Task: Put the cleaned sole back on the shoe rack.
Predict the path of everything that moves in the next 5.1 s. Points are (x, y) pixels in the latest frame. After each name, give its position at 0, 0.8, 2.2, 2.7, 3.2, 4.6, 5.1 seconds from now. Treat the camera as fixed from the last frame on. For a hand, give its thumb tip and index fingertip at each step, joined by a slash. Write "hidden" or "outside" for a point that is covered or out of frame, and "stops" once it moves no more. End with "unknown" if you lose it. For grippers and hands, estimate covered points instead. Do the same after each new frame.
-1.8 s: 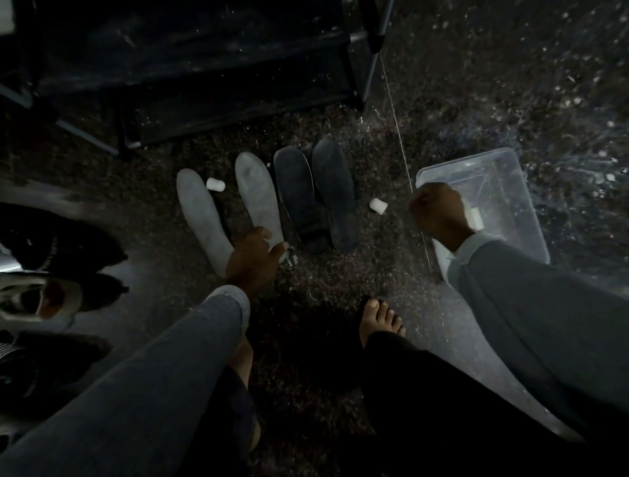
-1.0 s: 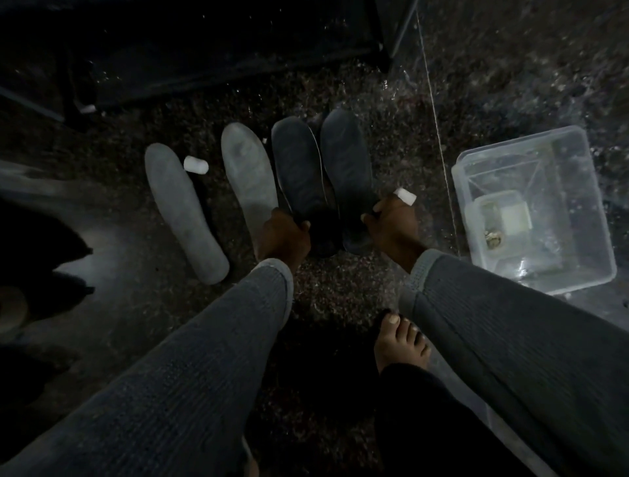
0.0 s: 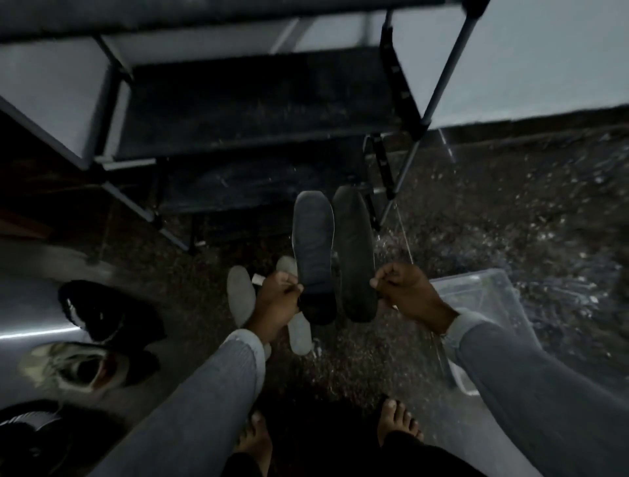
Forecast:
black insole with pale edge: (314, 256) (297, 110) (301, 91) (301, 93) (301, 91) hidden hidden
black insole: (355, 253) (364, 100) hidden hidden (340, 88) hidden hidden
light grey insole: (242, 298) (242, 298) (242, 298) (242, 298) (242, 298) (250, 310) (237, 300)
grey insole with dark toe smudge: (296, 317) (296, 317) (296, 317) (296, 317) (296, 317) (292, 301) (292, 301)
left hand: (299, 284)/(299, 285) (281, 142)/(278, 138) (291, 112)/(285, 112) (289, 116)/(284, 116) (286, 104)/(280, 111) (251, 354)/(252, 363) unknown
right hand: (373, 282)/(379, 286) (380, 133)/(387, 134) unknown

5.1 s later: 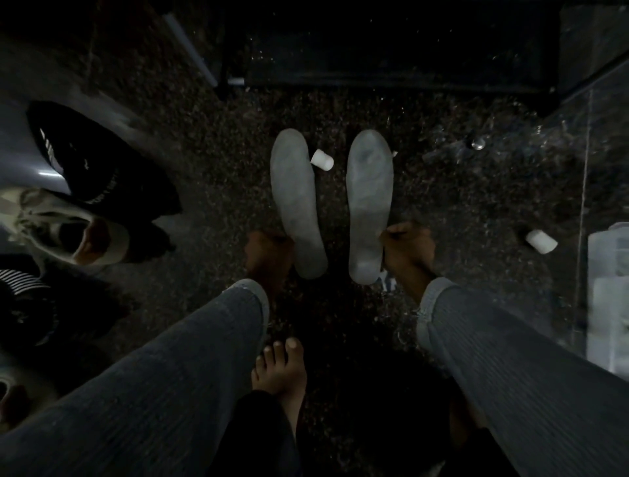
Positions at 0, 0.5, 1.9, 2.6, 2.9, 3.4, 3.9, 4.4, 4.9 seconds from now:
light grey insole: (285, 186) (262, 148) hidden hidden hidden outside outside outside outside
grey insole with dark toe smudge: (370, 206) (366, 168) hidden outside outside hidden hidden hidden hidden
right hand: (378, 225)/(382, 232) (393, 189)/(393, 191) unknown

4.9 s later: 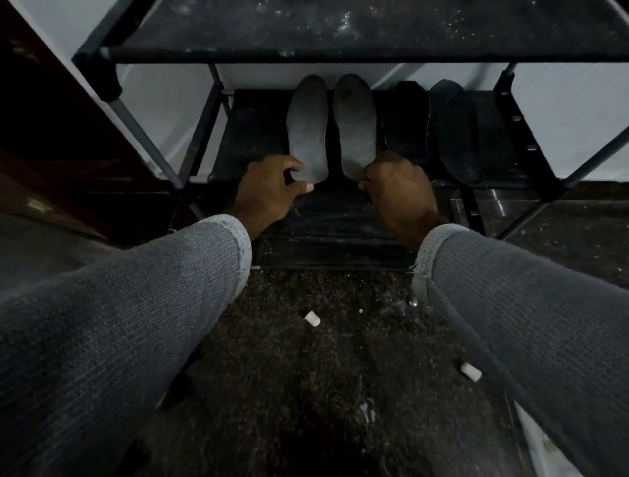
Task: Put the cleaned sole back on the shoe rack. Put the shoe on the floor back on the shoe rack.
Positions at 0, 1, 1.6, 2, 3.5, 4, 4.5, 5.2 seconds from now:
black shoe with white stripes: (105, 338) (105, 338) (105, 338) (105, 338) (105, 338) (94, 347) (145, 374) (90, 391)
left hand: (312, 184)/(302, 165) (315, 194)/(294, 154) (128, 306)/(94, 271) outside (102, 458)/(89, 448) (110, 436)/(98, 418) (97, 464)/(79, 454) (45, 472)/(39, 466)
right hand: (363, 177)/(368, 175) (363, 188)/(367, 171) (226, 244)/(244, 220) outside/(33, 333) (136, 405)/(141, 383) (146, 367)/(132, 340) (192, 400)/(189, 392) (96, 449)/(86, 421)

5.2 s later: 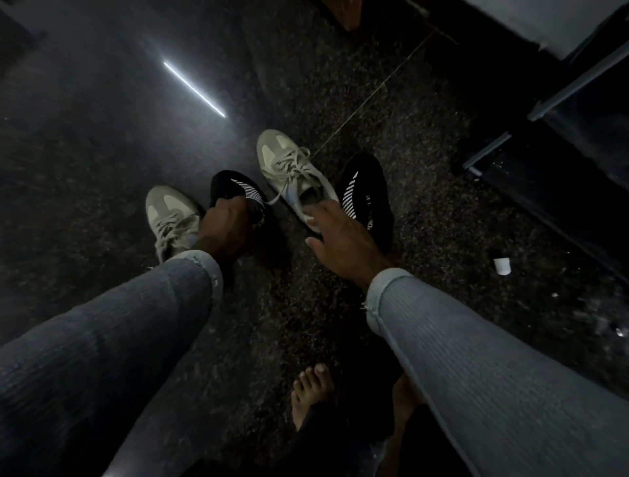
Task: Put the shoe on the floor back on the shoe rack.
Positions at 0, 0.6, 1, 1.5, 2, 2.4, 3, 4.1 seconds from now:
black shoe with white stripes: (366, 200) (366, 200) (366, 200) (372, 199) (370, 207) (368, 207) (386, 194) hidden
black shoe with white stripes: (239, 200) (234, 164) (337, 99) (447, 212) (440, 218) (437, 218) (471, 209) hidden
left hand: (254, 224)/(247, 215) (273, 200)/(269, 187) (338, 172)/(341, 147) (387, 259)/(384, 238) (377, 266)/(373, 251) (376, 265)/(372, 256) (391, 256)/(384, 249) unknown
right hand: (306, 240)/(304, 209) (266, 193)/(267, 185) (352, 165)/(358, 163) (433, 245)/(447, 235) (433, 273)/(434, 268) (416, 281)/(416, 268) (435, 264)/(428, 261) unknown

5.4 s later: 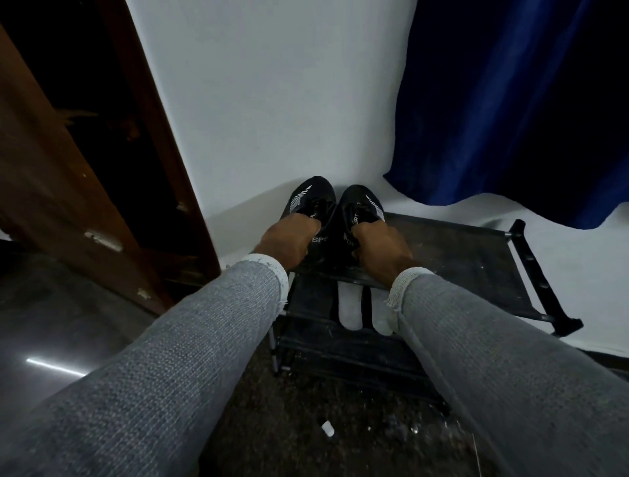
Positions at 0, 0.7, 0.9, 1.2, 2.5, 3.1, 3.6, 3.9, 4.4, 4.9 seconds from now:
beige lace-up sneaker: (152, 475) (152, 475) (152, 475) (152, 475) (130, 468) (156, 475) outside outside stops
left hand: (301, 245)/(310, 235) (301, 246)/(311, 231) (299, 249)/(310, 227) (289, 256)/(286, 214) outside outside outside outside outside outside
right hand: (361, 245)/(356, 240) (354, 250)/(350, 245) (353, 252)/(352, 246) (337, 242)/(345, 227) outside outside outside outside outside outside

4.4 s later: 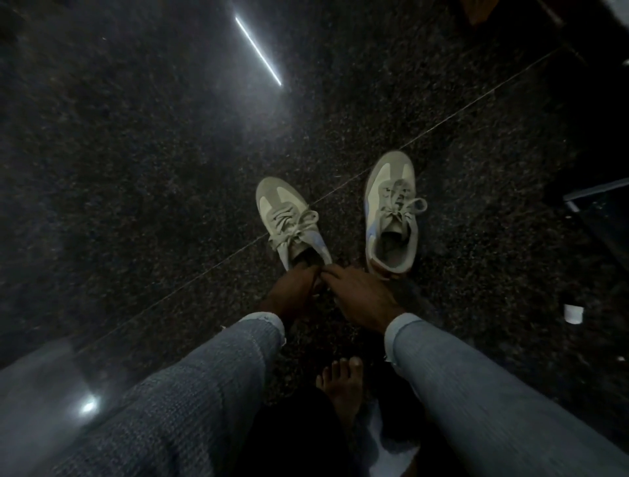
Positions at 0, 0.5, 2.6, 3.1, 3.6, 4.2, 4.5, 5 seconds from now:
beige lace-up sneaker: (391, 214) (391, 214) (392, 217) (485, 163) hidden hidden hidden hidden
beige lace-up sneaker: (292, 225) (295, 223) hidden outside hidden hidden hidden hidden
left hand: (325, 287)/(318, 273) (320, 258)/(317, 251) (400, 285)/(400, 271) (504, 259)/(501, 241) unknown
right hand: (337, 293)/(319, 270) (314, 281)/(318, 270) unknown

